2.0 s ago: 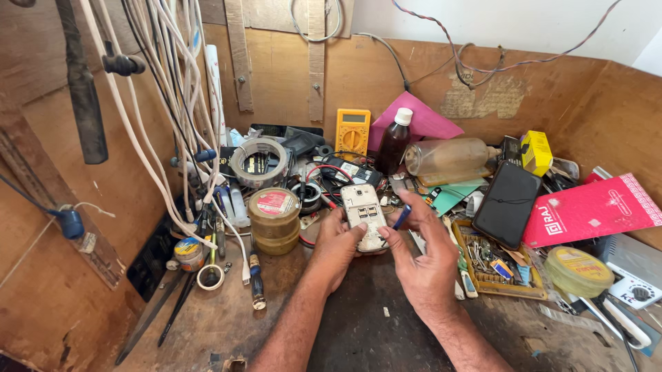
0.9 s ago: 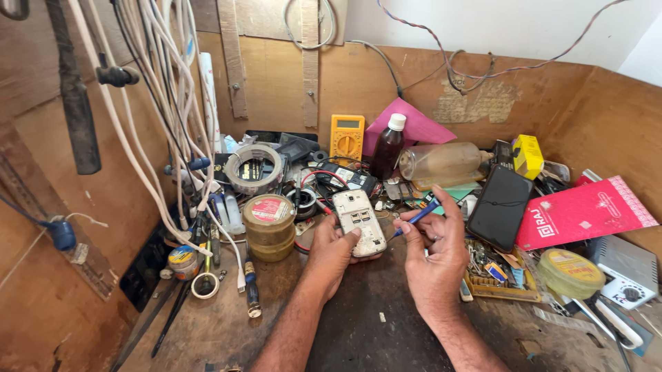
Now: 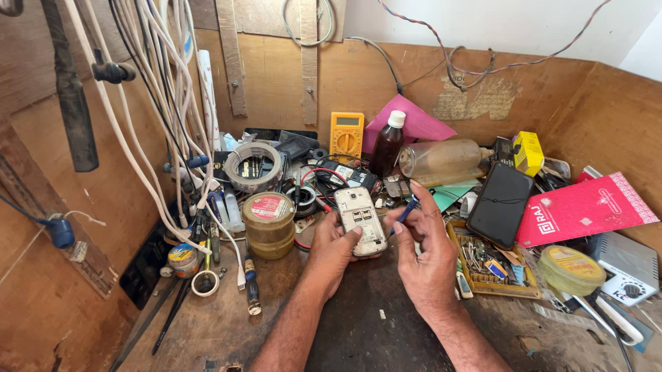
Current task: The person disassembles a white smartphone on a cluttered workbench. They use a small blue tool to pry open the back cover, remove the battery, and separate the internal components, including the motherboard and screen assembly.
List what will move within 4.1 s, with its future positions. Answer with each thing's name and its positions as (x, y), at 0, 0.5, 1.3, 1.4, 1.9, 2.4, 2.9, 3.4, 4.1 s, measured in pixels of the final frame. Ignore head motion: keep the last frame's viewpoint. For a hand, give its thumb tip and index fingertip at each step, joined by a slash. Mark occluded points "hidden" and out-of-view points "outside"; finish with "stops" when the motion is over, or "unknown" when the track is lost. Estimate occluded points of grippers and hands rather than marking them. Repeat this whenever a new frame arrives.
white smartphone: (360, 221) (360, 220) (358, 218) (359, 219) (360, 221) (361, 222) (363, 227) (368, 239) (370, 240)
small blue screwdriver: (404, 215) (405, 217) (410, 217) (407, 219) (405, 216) (410, 220) (409, 220) (425, 215) (413, 207)
left hand: (359, 229)/(358, 212) (361, 229)/(359, 211) (357, 228)/(353, 207) (358, 228)/(353, 207) (360, 230)/(356, 211) (360, 232)/(350, 209) (363, 238)/(351, 209) (370, 238)/(357, 201) (373, 238)/(358, 200)
right hand: (396, 226)/(414, 186) (388, 228)/(415, 188) (402, 225)/(427, 187) (399, 226)/(423, 189) (394, 227)/(415, 186) (408, 220)/(422, 188) (401, 223)/(422, 187) (422, 216)/(447, 183) (408, 210)/(429, 183)

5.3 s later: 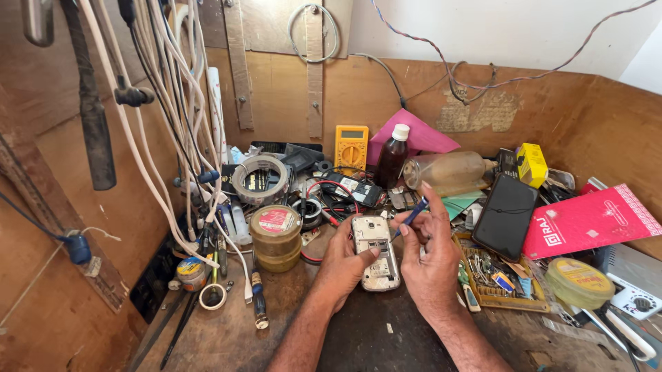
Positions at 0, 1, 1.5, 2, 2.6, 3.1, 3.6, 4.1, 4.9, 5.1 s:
small blue screwdriver: (410, 218) (393, 212) (374, 221) (375, 218) (374, 218) (377, 217) (376, 220) (397, 217) (421, 210) (412, 208)
right hand: (402, 228)/(425, 187) (384, 225)/(411, 182) (365, 231)/(382, 193) (363, 232)/(382, 191) (362, 223)/(375, 188) (369, 227)/(383, 182) (373, 233)/(384, 187) (393, 223)/(410, 192) (413, 217)/(442, 182) (405, 213)/(432, 179)

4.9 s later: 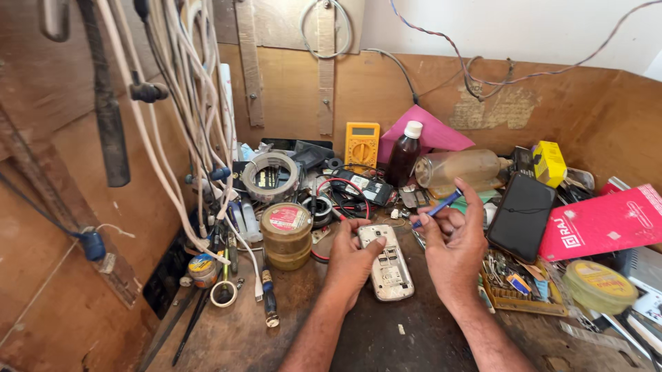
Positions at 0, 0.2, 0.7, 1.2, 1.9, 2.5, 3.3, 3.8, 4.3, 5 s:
small blue screwdriver: (434, 210) (425, 208) (420, 205) (410, 206) (412, 208) (414, 209) (424, 213) (441, 210) (413, 209) (404, 209)
left hand: (383, 240)/(370, 222) (384, 241)/(377, 225) (387, 244)/(381, 226) (390, 245)/(386, 230) (390, 246)/(385, 232) (388, 247)/(385, 232) (393, 245)/(390, 225) (394, 246)/(392, 225) (393, 245)/(388, 226) (392, 247)/(387, 236)
right hand: (426, 217)/(456, 181) (418, 212)/(446, 178) (410, 210)/(437, 174) (399, 218)/(417, 176) (405, 218)/(423, 178) (405, 214)/(425, 177) (418, 220)/(442, 185) (430, 215)/(472, 179) (405, 217)/(435, 180) (392, 219)/(420, 180)

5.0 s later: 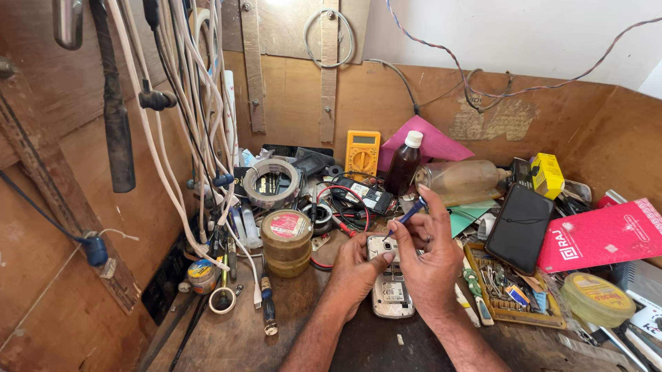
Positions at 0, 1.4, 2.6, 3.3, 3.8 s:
small blue screwdriver: (407, 217) (440, 216) (419, 213) (416, 212) (407, 212)
right hand: (394, 227)/(423, 189) (431, 218)/(470, 193) (405, 221)/(443, 180) (404, 218)/(445, 182) (395, 220)/(429, 180)

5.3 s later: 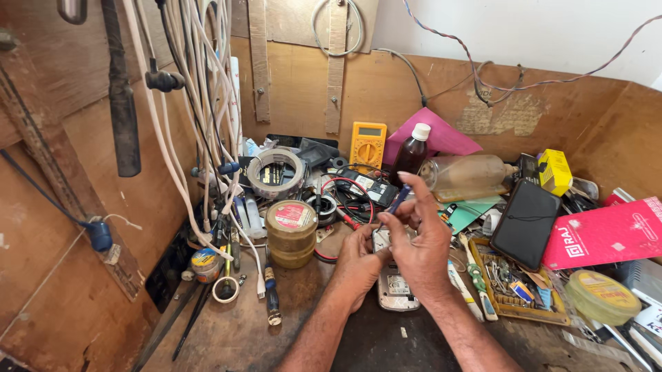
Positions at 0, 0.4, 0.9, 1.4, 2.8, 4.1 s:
white smartphone: (395, 269) (395, 269) (393, 266) (382, 256) (398, 250) (383, 222)
small blue screwdriver: (394, 207) (396, 207) (447, 199) (425, 242) (425, 242) hidden
left hand: (398, 248)/(392, 226) (398, 249)/(393, 228) (393, 244)/(389, 230) (373, 225)/(382, 221) (399, 230)/(392, 223) (393, 200)/(366, 192)
right hand: (383, 216)/(404, 173) (386, 217)/(406, 176) (431, 206)/(479, 173) (444, 232)/(445, 225) (432, 249)/(448, 246) (425, 235)/(429, 219)

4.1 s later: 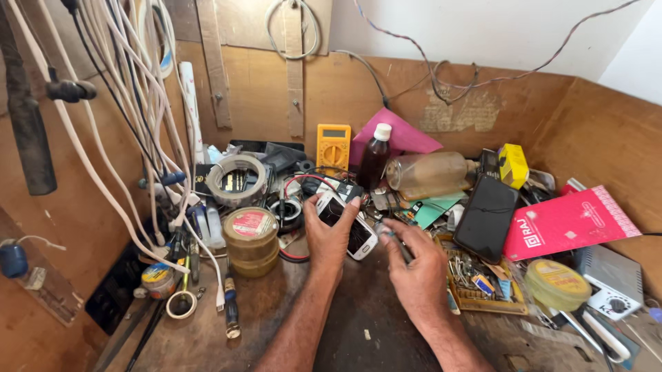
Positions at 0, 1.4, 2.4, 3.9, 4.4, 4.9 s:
thin metal pry blade: (396, 240) (386, 240) (379, 236) (365, 222) (351, 217) (364, 222)
left hand: (354, 202)/(330, 196) (355, 206)/(333, 195) (334, 199)/(336, 198) (331, 200)/(333, 204) (334, 201)/(333, 203) (344, 203)/(333, 206)
right hand: (384, 237)/(387, 221) (380, 241)/(379, 225) (379, 244)/(376, 227) (367, 228)/(366, 215) (367, 244)/(358, 219) (368, 228)/(367, 215)

